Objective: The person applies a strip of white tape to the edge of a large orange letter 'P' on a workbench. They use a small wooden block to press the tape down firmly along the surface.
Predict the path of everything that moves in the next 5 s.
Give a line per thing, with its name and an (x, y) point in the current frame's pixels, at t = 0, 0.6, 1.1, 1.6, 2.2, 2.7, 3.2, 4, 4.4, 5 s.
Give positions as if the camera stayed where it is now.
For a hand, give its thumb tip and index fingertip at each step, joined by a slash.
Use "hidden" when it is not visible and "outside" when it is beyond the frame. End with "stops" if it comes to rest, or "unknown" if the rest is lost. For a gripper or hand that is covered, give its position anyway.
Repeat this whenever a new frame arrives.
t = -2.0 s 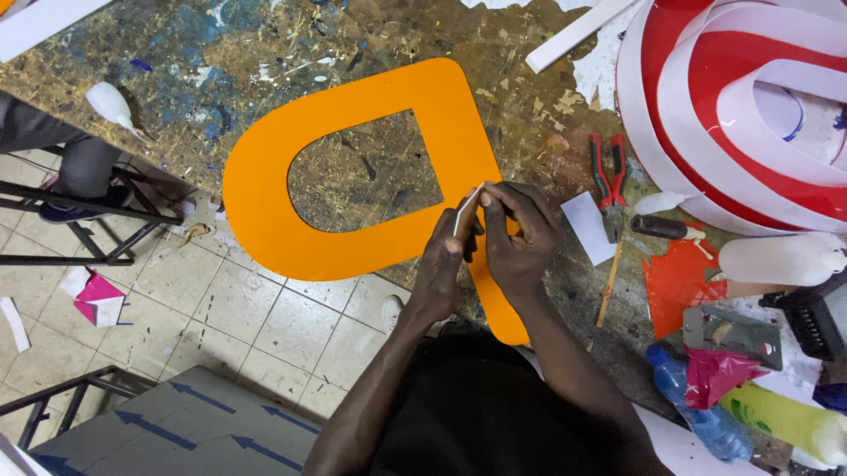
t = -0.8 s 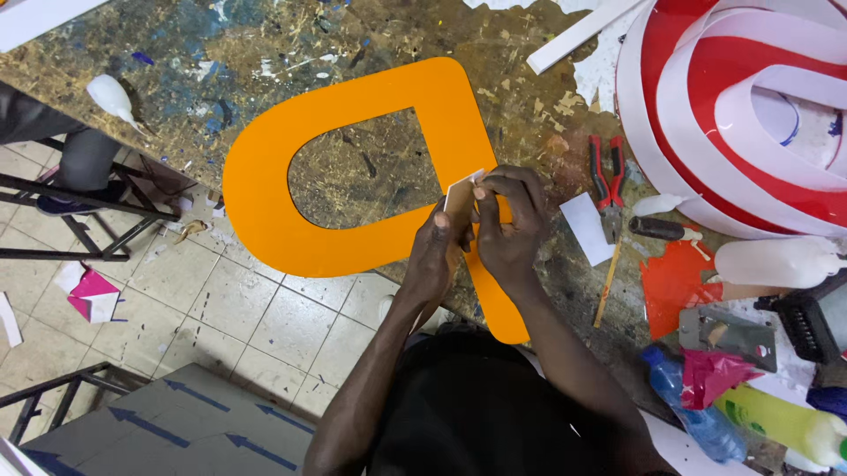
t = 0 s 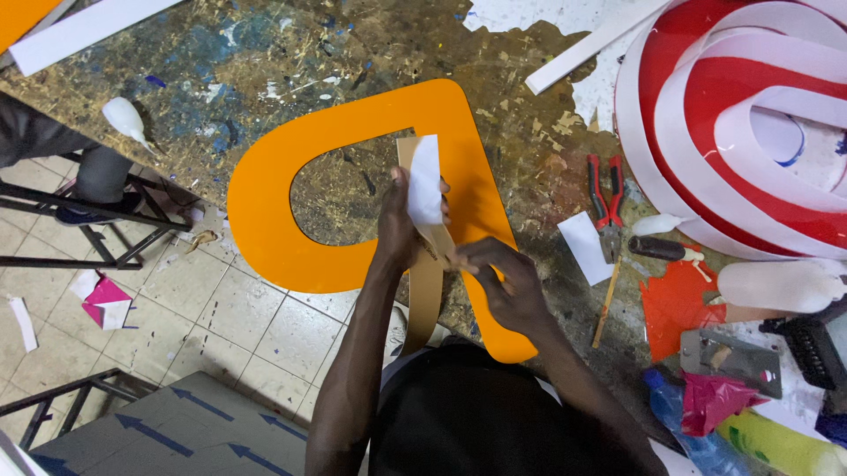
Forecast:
long white plastic strip: (425, 218) (453, 201) (486, 215) (479, 234) (415, 246) (341, 257) (359, 252) (363, 255) (386, 265) (403, 264)
brown backing paper: (437, 249) (459, 250) (486, 279) (479, 300) (420, 284) (367, 288) (385, 298) (374, 316) (396, 313) (427, 304)
left hand: (392, 174)/(445, 189) (434, 207)/(458, 185) (488, 238)/(502, 213) (459, 271)/(483, 216) (392, 284)/(417, 228) (324, 293)/(348, 231) (338, 282)/(378, 227) (350, 274)/(405, 224) (369, 295)/(393, 238) (391, 294)/(411, 244)
right hand: (474, 262)/(468, 282) (473, 192)/(472, 180) (508, 218)/(506, 206) (494, 242)/(492, 229) (428, 250)/(422, 236) (357, 276)/(357, 279) (358, 279)/(356, 267) (361, 280)/(371, 257) (387, 282)/(387, 271) (399, 286)/(405, 274)

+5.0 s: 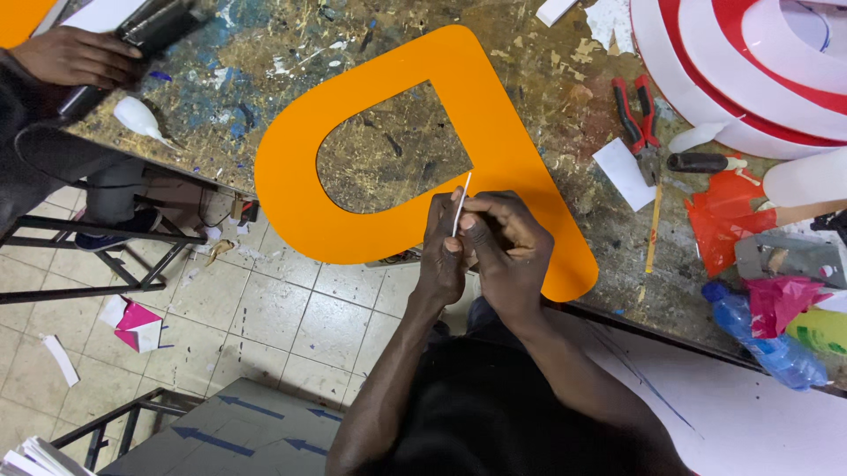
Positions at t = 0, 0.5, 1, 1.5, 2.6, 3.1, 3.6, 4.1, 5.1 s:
long white plastic strip: (461, 205) (464, 203) (463, 200) (442, 201) (449, 169) (484, 166) (480, 120) (413, 150) (410, 115)
brown backing paper: (492, 241) (501, 243) (491, 236) (456, 248) (486, 233) (524, 218) (521, 192) (466, 235) (471, 220)
left hand: (450, 241)/(457, 191) (450, 237)/(459, 188) (453, 229)/(459, 189) (416, 210)/(459, 199) (412, 146)/(470, 130) (411, 85)/(464, 78) (497, 125)/(504, 139) (386, 97)/(409, 99) (388, 87)/(424, 98)
right hand: (468, 221)/(472, 208) (470, 217)/(470, 204) (479, 217)/(477, 218) (464, 231)/(479, 236) (483, 228)/(466, 217) (528, 246)/(513, 194) (523, 183)/(515, 182) (456, 257)/(442, 208) (485, 241)/(461, 199)

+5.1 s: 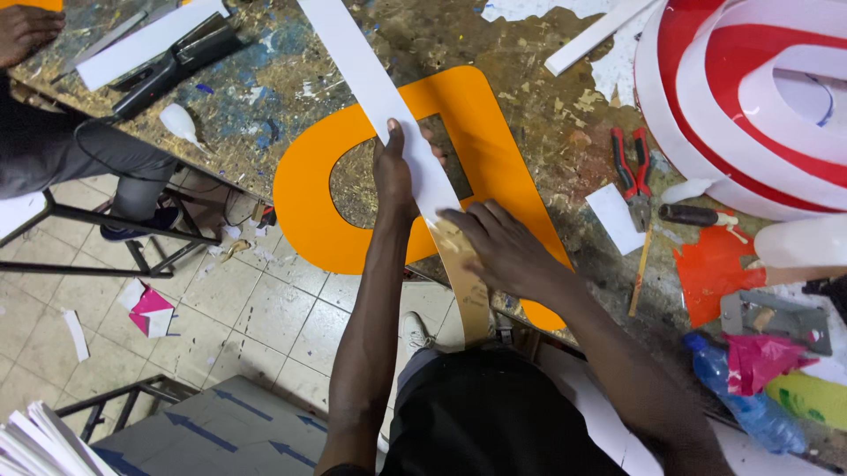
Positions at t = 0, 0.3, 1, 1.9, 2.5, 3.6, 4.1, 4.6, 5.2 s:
long white plastic strip: (410, 145) (410, 133) (404, 132) (407, 137) (402, 128) (469, 133) (460, 126) (407, 129) (421, 125)
brown backing paper: (454, 245) (462, 233) (465, 239) (471, 256) (469, 250) (476, 253) (484, 251) (490, 276) (471, 235)
left hand: (392, 120)/(424, 132) (395, 117)/(432, 131) (370, 120)/(418, 100) (377, 133)/(415, 108) (381, 131)/(418, 114) (477, 198)/(468, 171) (466, 179)/(480, 180) (413, 136)/(432, 130) (460, 184)/(448, 169)
right hand: (466, 266)/(445, 224) (474, 235)/(451, 228) (446, 232)/(436, 223) (471, 263)/(444, 243) (465, 248)/(453, 237) (480, 253)/(464, 238) (493, 262)/(473, 242) (484, 291)/(475, 272) (460, 242)/(453, 230)

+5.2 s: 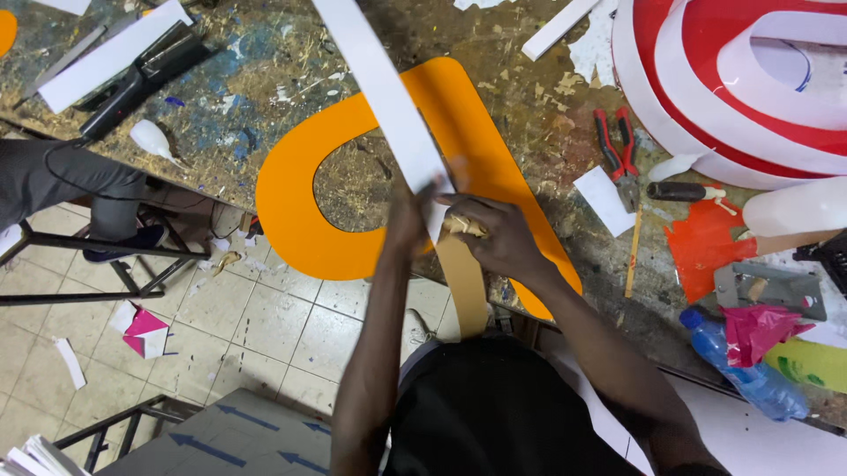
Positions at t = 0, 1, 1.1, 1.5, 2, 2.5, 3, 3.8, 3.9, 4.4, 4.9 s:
long white plastic strip: (401, 122) (393, 127) (393, 124) (392, 120) (403, 115) (392, 118) (413, 141) (407, 136) (395, 138) (407, 143) (412, 145)
brown backing paper: (462, 230) (450, 238) (451, 234) (480, 253) (462, 242) (483, 255) (462, 241) (458, 237) (462, 252) (475, 236) (494, 261)
left hand: (446, 179)/(433, 164) (420, 146)/(440, 154) (442, 167)/(451, 172) (411, 124)/(431, 139) (417, 115)/(438, 121) (395, 99)/(417, 95) (431, 163)/(439, 163) (441, 195)/(443, 187) (429, 183)/(438, 177) (460, 202)/(465, 197) (455, 196)/(456, 195)
right hand: (451, 238)/(443, 226) (452, 234)/(445, 224) (456, 235)/(449, 225) (471, 265)/(457, 252) (470, 241)/(449, 216) (484, 265)/(482, 243) (460, 242)/(454, 233) (465, 242)/(444, 231) (476, 260)/(452, 248) (480, 242)/(466, 227) (499, 264)/(487, 263)

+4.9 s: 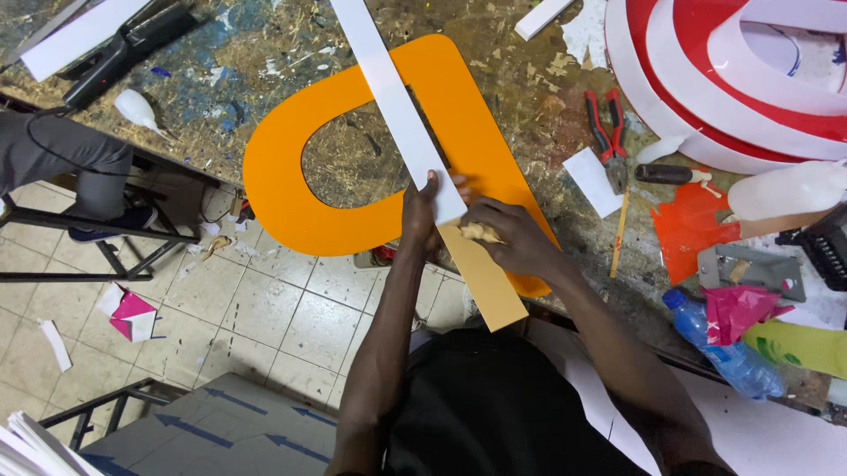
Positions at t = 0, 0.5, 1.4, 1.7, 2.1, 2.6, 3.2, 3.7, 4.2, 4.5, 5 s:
long white plastic strip: (400, 116) (388, 92) (435, 81) (419, 103) (417, 98) (416, 101) (416, 101) (416, 101) (416, 101) (416, 101) (445, 94)
brown backing paper: (478, 234) (584, 246) (773, 317) (639, 274) (491, 227) (500, 235) (508, 178) (458, 176) (496, 192) hidden hidden
left hand: (442, 170)/(444, 171) (442, 174)/(445, 174) (503, 176)/(498, 175) (469, 174)/(443, 151) (479, 195)/(484, 166) (470, 206)/(488, 169) (486, 208)/(500, 176) (458, 196)/(455, 173) (430, 249)/(429, 232) (454, 221)/(443, 203) (476, 198)/(469, 175)
right hand: (484, 237)/(471, 236) (568, 240)/(566, 238) (753, 310)/(816, 306) unknown

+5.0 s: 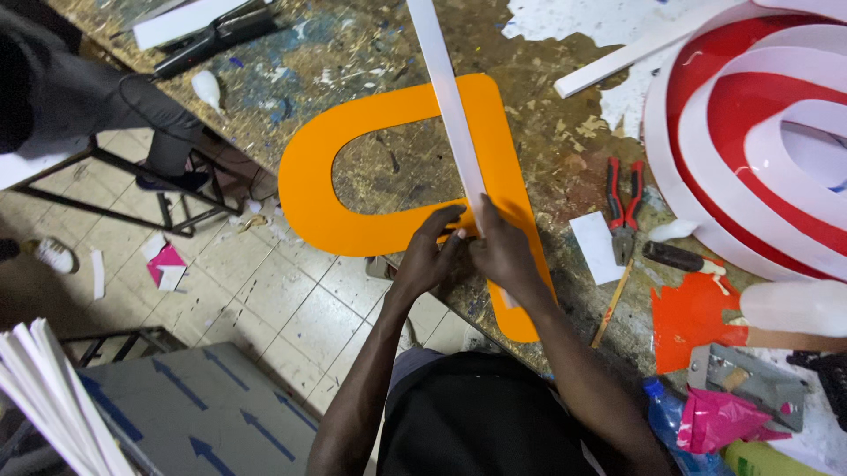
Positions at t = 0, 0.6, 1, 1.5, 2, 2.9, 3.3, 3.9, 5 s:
long white plastic strip: (457, 132) (469, 137) (464, 141) (441, 143) (427, 131) (489, 106) (481, 101) (446, 106) (472, 75)
large orange letter P: (494, 169) (494, 169) (494, 169) (494, 169) (494, 169) (483, 169) (495, 182) (542, 204) (542, 204)
left hand: (465, 233)/(466, 211) (492, 203)/(478, 188) (514, 227)/(476, 188) (492, 204)/(440, 161) (492, 191)/(433, 165) (457, 249)/(458, 210) (468, 261)/(475, 237) (517, 228)/(533, 206) (510, 218)/(524, 219)
right hand: (481, 251)/(484, 199) (533, 317)/(521, 273) (525, 327)/(530, 287) (541, 313)/(542, 286) (527, 304)/(520, 306) (518, 263)/(519, 261) (524, 249)/(530, 232) (511, 224)/(518, 217) (530, 238)/(529, 233)

